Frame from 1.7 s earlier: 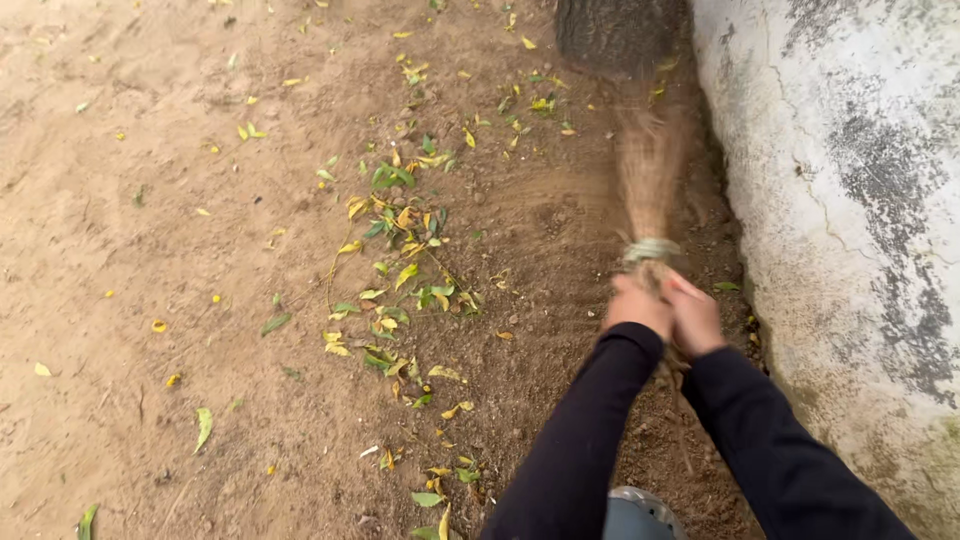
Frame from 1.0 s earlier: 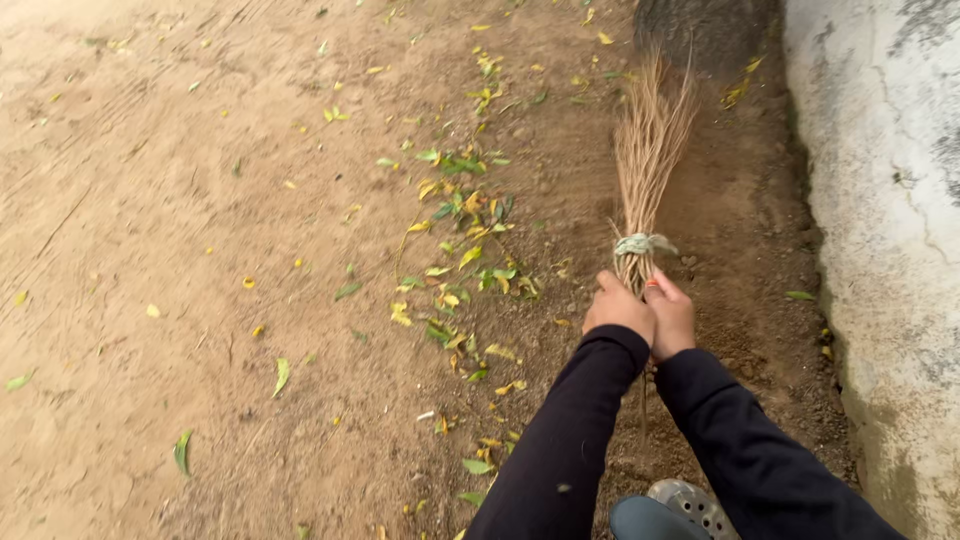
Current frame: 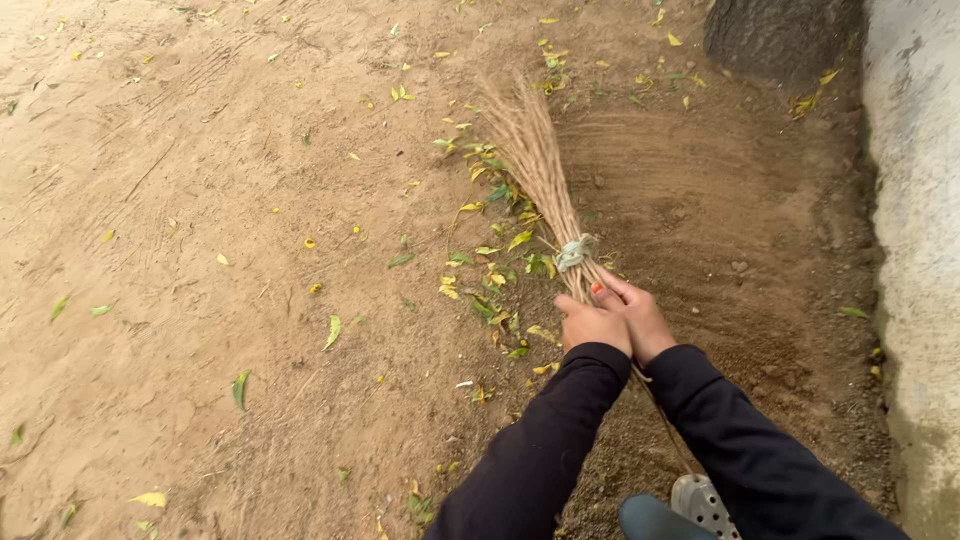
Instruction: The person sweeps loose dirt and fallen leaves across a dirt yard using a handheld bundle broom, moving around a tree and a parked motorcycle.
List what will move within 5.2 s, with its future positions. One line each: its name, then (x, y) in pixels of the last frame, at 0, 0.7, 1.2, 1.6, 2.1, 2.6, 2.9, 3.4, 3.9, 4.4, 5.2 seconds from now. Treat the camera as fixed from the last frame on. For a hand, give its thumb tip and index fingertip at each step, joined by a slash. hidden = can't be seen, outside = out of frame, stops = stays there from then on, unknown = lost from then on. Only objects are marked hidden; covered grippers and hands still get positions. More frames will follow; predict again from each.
tied twig bundle broom: (561, 222) (626, 187) (665, 160) (676, 137) (621, 135) (656, 123) (555, 138) (585, 121) (652, 102) (584, 87) (577, 74)
left hand: (599, 288)/(575, 305) (661, 259)/(630, 270) (674, 221)/(640, 226) (689, 199)/(648, 203) (643, 191)/(611, 201) (664, 158)/(627, 171) (578, 195)/(563, 205) (599, 160)/(574, 180) (650, 142)/(622, 155) (607, 136)/(587, 151) (598, 129)/(584, 139)
right hand: (600, 291)/(596, 269) (657, 254)/(654, 232) (671, 216)/(670, 204) (682, 195)/(681, 182) (641, 191)/(638, 183) (653, 180)/(647, 176) (592, 183)/(584, 170) (593, 169)/(588, 161) (649, 155)/(646, 145) (610, 142)/(604, 131) (602, 136)/(598, 120)

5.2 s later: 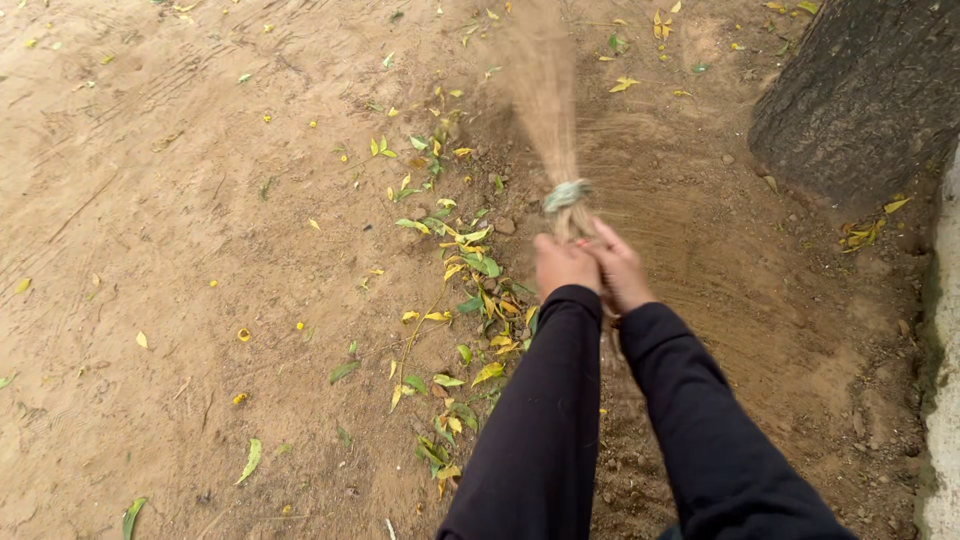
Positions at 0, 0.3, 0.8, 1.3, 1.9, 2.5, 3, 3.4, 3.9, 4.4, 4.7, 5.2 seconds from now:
tied twig bundle broom: (559, 170) (668, 195) (669, 158) (633, 151) (638, 160) (681, 159) (621, 128) (604, 146) (698, 153) (641, 100) (693, 139) (710, 100)
left hand: (577, 242)/(561, 247) (657, 252)/(623, 244) (668, 233)/(635, 228) (687, 193)/(650, 210) (639, 212)/(608, 210) (668, 214)/(639, 212) (642, 182)/(611, 189) (605, 196)/(587, 205) (654, 194)/(639, 196) (641, 173)/(625, 173) (658, 171)/(645, 174) (673, 156)/(655, 162)
right hand: (583, 245)/(582, 219) (662, 253)/(660, 241) (674, 250)/(675, 226) (696, 214)/(686, 198) (636, 234)/(638, 211) (668, 223)/(669, 205) (645, 195)/(644, 178) (613, 191)/(614, 180) (667, 199)/(674, 191) (659, 161)/(660, 145) (676, 184)/(669, 179) (688, 158)/(696, 148)

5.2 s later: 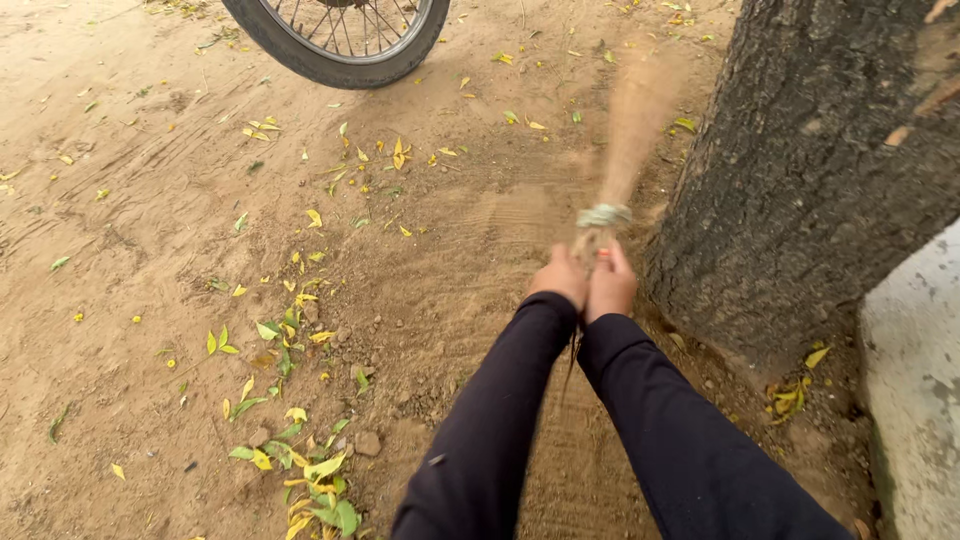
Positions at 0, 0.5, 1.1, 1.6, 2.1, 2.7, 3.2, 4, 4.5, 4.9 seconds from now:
tied twig bundle broom: (615, 192) (552, 188) (562, 193) (615, 207) (663, 213) (636, 175) (582, 186) (533, 140) (599, 170) (534, 156)
left hand: (583, 259)/(566, 262) (537, 255)/(520, 252) (561, 252)/(535, 248) (598, 253)/(579, 254) (597, 239)/(589, 231) (583, 221)/(583, 227) (544, 231)/(536, 233) (524, 213)/(521, 221) (563, 210)/(549, 215) (539, 219)/(527, 219)
right hand: (602, 253)/(610, 238) (554, 262)/(560, 244) (573, 250)/(573, 241) (617, 264)/(617, 256) (628, 260)/(640, 250) (644, 243)/(649, 236) (569, 241)/(576, 232) (533, 190)/(543, 177) (595, 234)/(601, 226) (556, 213)/(558, 205)

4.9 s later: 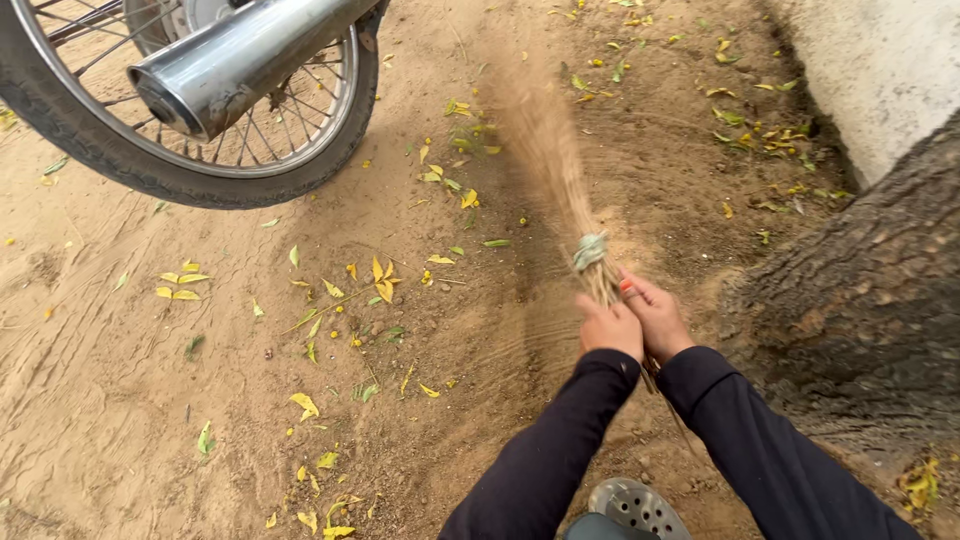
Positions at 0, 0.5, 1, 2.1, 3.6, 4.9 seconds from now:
tied twig bundle broom: (578, 222) (524, 241) (605, 208) (675, 144) (529, 223) (543, 292)
left hand: (615, 304)/(595, 303) (578, 321)/(564, 325) (620, 276)/(599, 278) (654, 207)/(639, 209) (563, 291)/(552, 302) (578, 372)/(569, 379)
right hand: (623, 286)/(615, 270) (578, 294)/(568, 279) (628, 261)/(628, 250) (666, 200)/(667, 186) (561, 282)/(555, 261) (575, 362)/(560, 337)

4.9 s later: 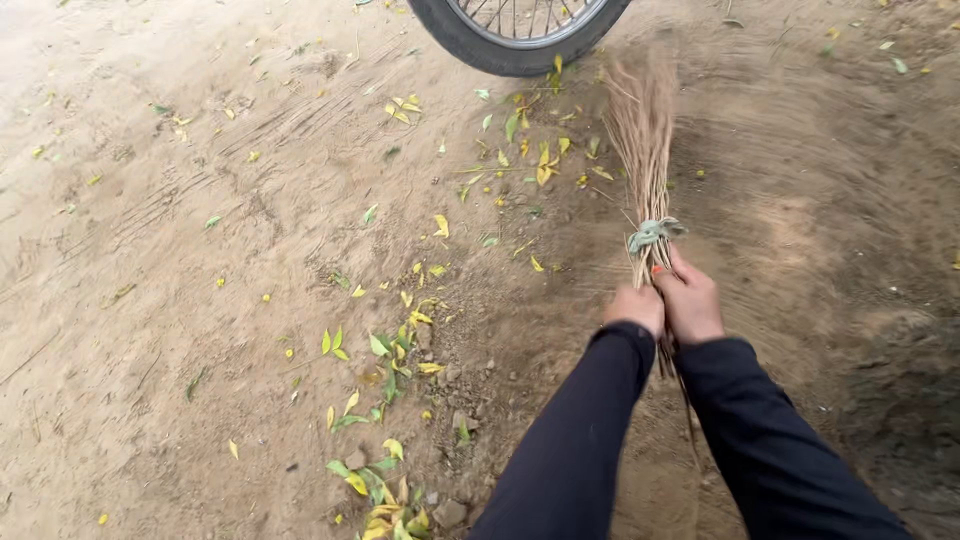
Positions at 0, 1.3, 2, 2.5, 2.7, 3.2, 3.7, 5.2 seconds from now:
tied twig bundle broom: (650, 208) (553, 236) (558, 228) (527, 232) (496, 230) (543, 285) (526, 251) (502, 243)
left hand: (649, 285)/(641, 298) (581, 301)/(576, 328) (599, 297)/(577, 315) (551, 299)/(539, 317) (526, 305)/(509, 322) (538, 326)/(520, 344) (509, 305)/(506, 326) (501, 307)/(498, 323)
right hand: (650, 275)/(649, 257) (595, 293)/(587, 268) (616, 288)/(607, 270) (565, 280)/(559, 260) (548, 282)/(541, 258) (585, 303)/(582, 282) (533, 316)/(529, 289) (522, 293)/(519, 271)

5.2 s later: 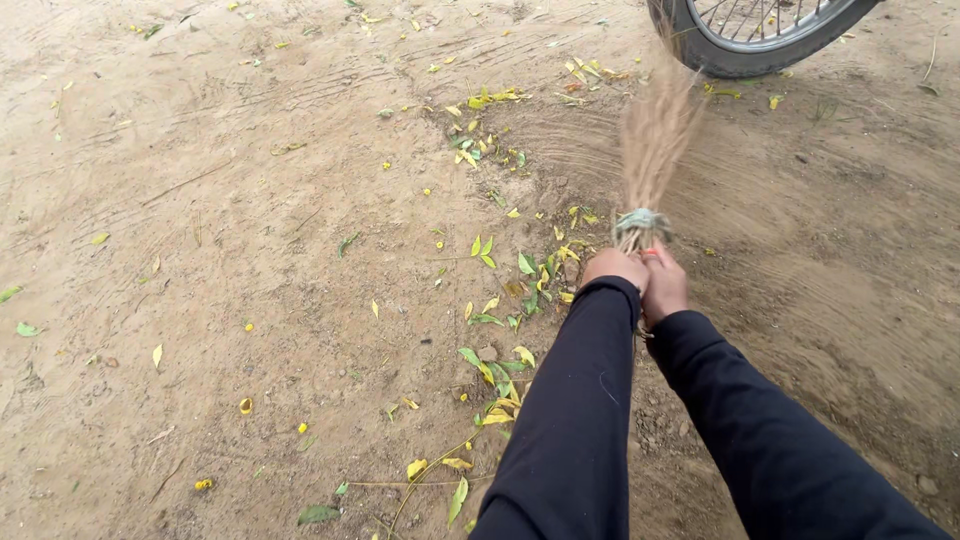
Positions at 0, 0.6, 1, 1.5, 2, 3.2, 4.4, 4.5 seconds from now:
tied twig bundle broom: (645, 199) (640, 198) (654, 188) (593, 176) (528, 174) (505, 179) (627, 157) (611, 172)
left hand: (632, 251)/(619, 269) (620, 241)/(609, 259) (646, 250)/(631, 269) (604, 234)/(573, 241) (552, 224)/(549, 242) (537, 230)/(536, 241) (630, 199)/(624, 207) (618, 215)/(599, 226)
right hand: (646, 251)/(645, 234) (638, 247)/(634, 239) (675, 243)/(662, 236) (620, 237)/(610, 228) (565, 228)/(553, 215) (547, 231)/(534, 222) (646, 198)/(643, 204) (627, 208)/(617, 218)

